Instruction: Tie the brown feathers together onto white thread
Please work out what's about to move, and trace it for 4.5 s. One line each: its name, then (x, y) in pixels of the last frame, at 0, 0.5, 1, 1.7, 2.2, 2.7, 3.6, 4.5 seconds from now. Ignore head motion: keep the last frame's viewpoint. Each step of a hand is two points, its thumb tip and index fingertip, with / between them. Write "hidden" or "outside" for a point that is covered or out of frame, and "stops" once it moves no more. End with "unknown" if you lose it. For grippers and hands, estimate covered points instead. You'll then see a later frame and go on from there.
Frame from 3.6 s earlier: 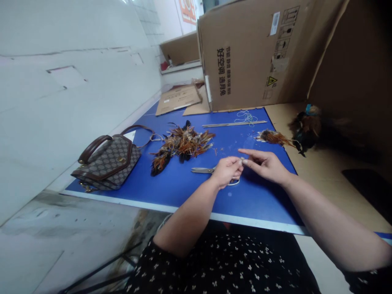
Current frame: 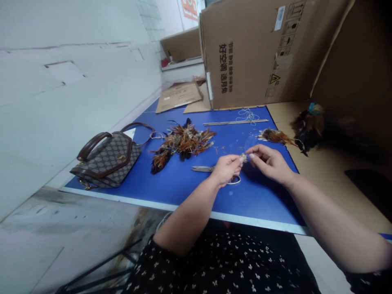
small brown feather bundle with white thread: (242, 162) (243, 165) (240, 165) (247, 166) (252, 167) (241, 164) stops
left hand: (248, 158)/(243, 165) (249, 162)/(246, 168) (247, 158)/(242, 166) (250, 167)/(247, 174) (256, 170)/(256, 173) (244, 160)/(242, 167) (245, 155)/(245, 158) (237, 154)/(240, 159)
right hand: (249, 158)/(247, 156) (247, 159)/(244, 157) (246, 159)/(240, 154) (252, 164)/(255, 167) (249, 160)/(252, 165) (246, 169)/(247, 173) (242, 163)/(246, 170) (241, 163)/(247, 171)

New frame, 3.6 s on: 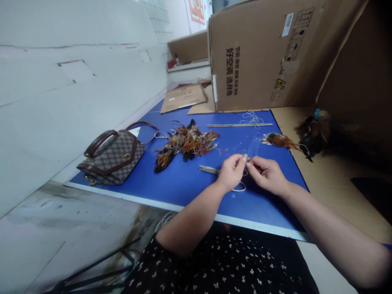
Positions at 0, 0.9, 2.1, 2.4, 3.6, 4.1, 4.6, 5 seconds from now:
small brown feather bundle with white thread: (246, 165) (244, 165) (247, 167) (246, 165) (247, 170) (245, 174) (242, 176) (245, 174)
left hand: (249, 158)/(249, 161) (241, 157)/(244, 162) (251, 160)/(245, 162) (251, 158)/(248, 159) (246, 166)/(245, 166) (250, 159)/(244, 161) (252, 162)/(246, 161) (248, 162)/(250, 162)
right hand: (247, 166)/(250, 173) (245, 166)/(251, 174) (252, 162)/(254, 168) (249, 163)/(249, 169) (251, 172)/(251, 174) (251, 162)/(252, 161) (251, 162)/(252, 164) (253, 161)/(254, 164)

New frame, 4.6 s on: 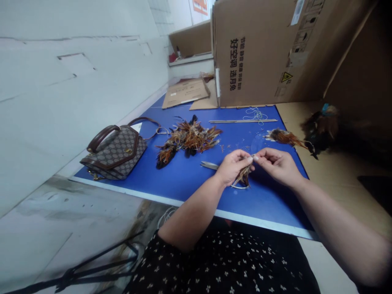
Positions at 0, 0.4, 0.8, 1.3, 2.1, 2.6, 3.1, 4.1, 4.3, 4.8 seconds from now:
small brown feather bundle with white thread: (244, 173) (248, 171) (255, 175) (253, 172) (248, 173) (248, 171) (256, 176) (252, 188) (252, 185) (254, 179)
left hand: (255, 159)/(249, 158) (251, 159)/(254, 159) (253, 165)/(260, 166) (228, 148)/(225, 143) (253, 159)/(250, 158) (253, 156)/(249, 155) (253, 159)/(251, 160) (258, 171)/(254, 170) (256, 166)/(253, 166) (253, 163)/(249, 161)
right hand: (254, 159)/(255, 161) (256, 158)/(257, 161) (257, 158)/(257, 162) (258, 157)/(258, 161) (254, 162)/(254, 163) (255, 155)/(256, 159) (252, 160)/(253, 165) (253, 159)/(256, 162) (263, 150)/(265, 153) (254, 166)/(256, 169)

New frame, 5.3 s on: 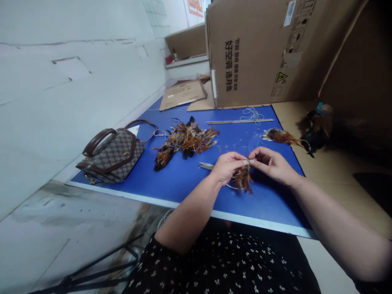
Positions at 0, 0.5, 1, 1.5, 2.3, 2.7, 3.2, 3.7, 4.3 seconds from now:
left hand: (250, 163)/(244, 161) (250, 161)/(244, 160) (252, 158)/(245, 158) (257, 164)/(248, 163) (252, 158)/(244, 158) (250, 156)/(244, 157) (251, 157)/(244, 157) (247, 156)/(242, 157) (244, 155)/(239, 155)

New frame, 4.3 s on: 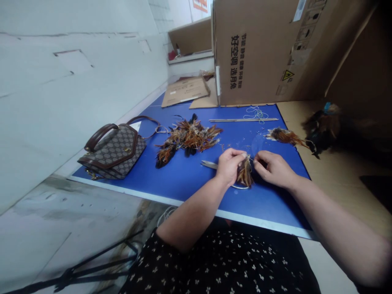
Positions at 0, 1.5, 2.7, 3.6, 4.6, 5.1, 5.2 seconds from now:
small brown feather bundle with white thread: (244, 171) (247, 175) (242, 174) (244, 180) stops
left hand: (248, 154)/(243, 155) (252, 154)/(244, 156) (249, 153)/(244, 154) (254, 166)/(251, 165) (260, 166)/(254, 164) (255, 163)/(248, 163) (254, 163)/(247, 163)
right hand: (255, 163)/(257, 166) (257, 162)/(263, 167) (256, 160)/(259, 165) (253, 164)/(253, 166) (254, 161)/(255, 164) (255, 161)/(252, 161) (255, 161)/(252, 159)

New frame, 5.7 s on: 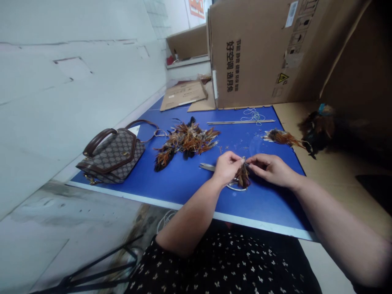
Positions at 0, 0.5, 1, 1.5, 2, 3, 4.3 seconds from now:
small brown feather bundle with white thread: (243, 174) (249, 174) (249, 174) (247, 177) (249, 175) (248, 171) (247, 166)
left hand: (247, 160)/(240, 160) (249, 161)/(242, 162) (248, 162)/(242, 163) (249, 164)/(247, 164) (248, 162)/(250, 164) (249, 161)/(251, 164) (246, 160)/(250, 158)
right hand: (250, 168)/(246, 165) (258, 165)/(257, 165) (258, 169)/(254, 168) (250, 162)/(247, 160) (253, 159)/(252, 159) (258, 157)/(258, 159) unknown

